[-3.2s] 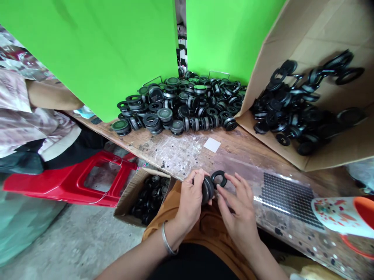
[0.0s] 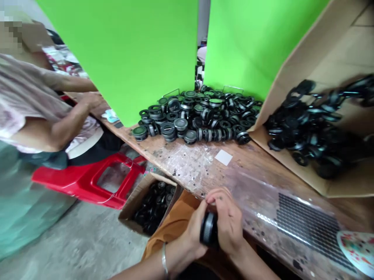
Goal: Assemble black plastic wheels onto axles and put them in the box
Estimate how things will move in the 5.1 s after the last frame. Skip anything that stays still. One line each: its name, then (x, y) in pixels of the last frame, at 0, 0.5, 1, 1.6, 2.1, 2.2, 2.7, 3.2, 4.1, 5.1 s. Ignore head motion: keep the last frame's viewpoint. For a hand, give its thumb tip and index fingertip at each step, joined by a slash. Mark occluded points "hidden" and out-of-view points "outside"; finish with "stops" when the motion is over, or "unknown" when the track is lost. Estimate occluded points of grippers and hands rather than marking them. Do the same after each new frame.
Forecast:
black plastic wheel assembly with ring: (209, 228) (147, 214) hidden hidden hidden hidden hidden hidden hidden hidden
black plastic wheel assembly with ring: (276, 142) (276, 142) (276, 142) (276, 142) (276, 142) (276, 142) (278, 135) (246, 157) (223, 209) (233, 217)
left hand: (211, 197)/(220, 205) (158, 198)/(152, 208) (200, 201)/(193, 190) (184, 200)/(185, 191) (210, 223)/(209, 221) (246, 203)/(240, 206) (290, 127)/(286, 128) (263, 165)/(263, 163) (225, 186)/(229, 197) (235, 188)/(240, 204)
right hand: (220, 201)/(208, 207) (262, 197)/(256, 196) (284, 196)/(274, 196) (278, 197)/(271, 204) (278, 196)/(273, 205) (276, 195)/(271, 205) (270, 192)/(267, 201) (268, 193)/(265, 188) (281, 211)/(280, 213) (268, 216)/(268, 220)

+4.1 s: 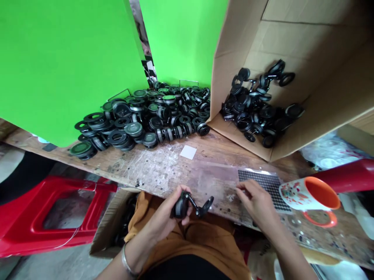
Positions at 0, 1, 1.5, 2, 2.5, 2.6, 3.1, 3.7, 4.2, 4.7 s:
black plastic wheel assembly with ring: (191, 206) (202, 210) (200, 212) (200, 207) (204, 201) (203, 200) (200, 196) (198, 197) (199, 196) (206, 223)
left hand: (183, 186)/(191, 194) (194, 184)/(203, 197) (196, 187)/(204, 203) (198, 187)/(204, 196) (196, 178)/(204, 190) (194, 178)/(203, 189) (186, 178)/(196, 187) (185, 180)/(195, 188) (183, 176)/(195, 186) (209, 207)/(206, 216)
right hand: (236, 190)/(236, 192) (225, 199)/(225, 203) (208, 203)/(206, 205) (215, 209)/(208, 196) (242, 185)/(241, 191) (242, 186)/(242, 191) (224, 196)/(223, 197) (209, 204)/(204, 203) (211, 206)/(215, 182) (227, 199)/(223, 199)

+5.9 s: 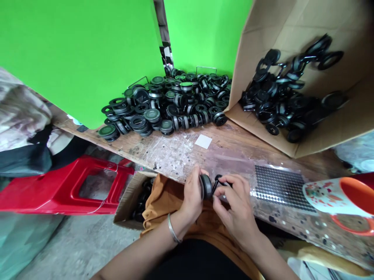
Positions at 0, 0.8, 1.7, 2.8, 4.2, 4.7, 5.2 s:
black plastic wheel assembly with ring: (211, 187) (212, 184) (212, 188) (210, 187) (185, 170) hidden hidden
black plastic wheel assembly with ring: (272, 126) (272, 126) (272, 126) (272, 126) (272, 126) (270, 127) (252, 146)
left hand: (197, 165)/(207, 180) (201, 167)/(206, 178) (203, 169)/(209, 183) (199, 166)/(207, 183) (191, 178)/(185, 159) unknown
right hand: (220, 194)/(217, 198) (258, 192)/(256, 191) (234, 188)/(232, 187) (231, 182)/(221, 174) (187, 170)/(185, 149) (269, 132)/(271, 127) (271, 151)/(264, 150)

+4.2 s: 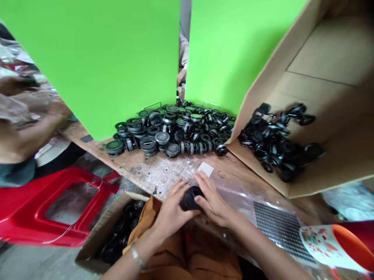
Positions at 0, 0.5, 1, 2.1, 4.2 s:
black plastic wheel assembly with ring: (267, 163) (269, 164) (257, 182) (219, 221) (219, 235)
right hand: (194, 199)/(193, 176) (268, 169)/(269, 164) (275, 190)/(268, 187) (264, 231)/(261, 234) (229, 242)/(222, 230)

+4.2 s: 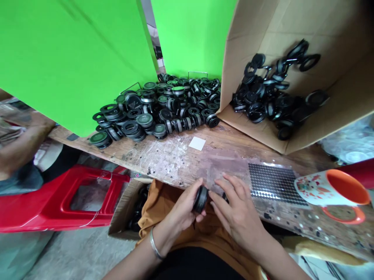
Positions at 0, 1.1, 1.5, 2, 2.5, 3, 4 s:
black plastic wheel assembly with ring: (205, 199) (208, 189) (207, 190) (204, 186) (216, 199) (213, 192) (200, 196)
left hand: (202, 179)/(208, 189) (200, 174)/(205, 183) (199, 175)/(204, 184) (194, 171)/(201, 181) (223, 217)/(226, 194) (199, 174)/(207, 182) (193, 173)/(198, 186)
right hand: (216, 203)/(208, 194) (233, 193)/(230, 197) (222, 192)/(219, 192) (222, 202)/(215, 189) (229, 189)/(223, 189) (258, 190)/(256, 195) (208, 201)/(205, 206)

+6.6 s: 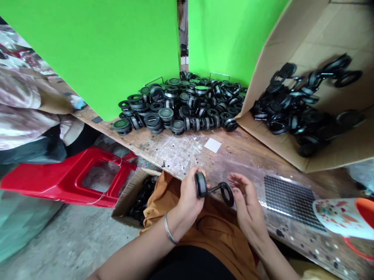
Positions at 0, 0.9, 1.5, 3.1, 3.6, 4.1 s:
black plastic wheel assembly with ring: hidden hidden hidden (277, 122) (210, 187) (216, 190)
right hand: (231, 192)/(228, 177) (189, 170)/(193, 159) (188, 162)/(188, 151) (285, 116)/(274, 123) (242, 183)/(234, 187) (270, 179)/(266, 181)

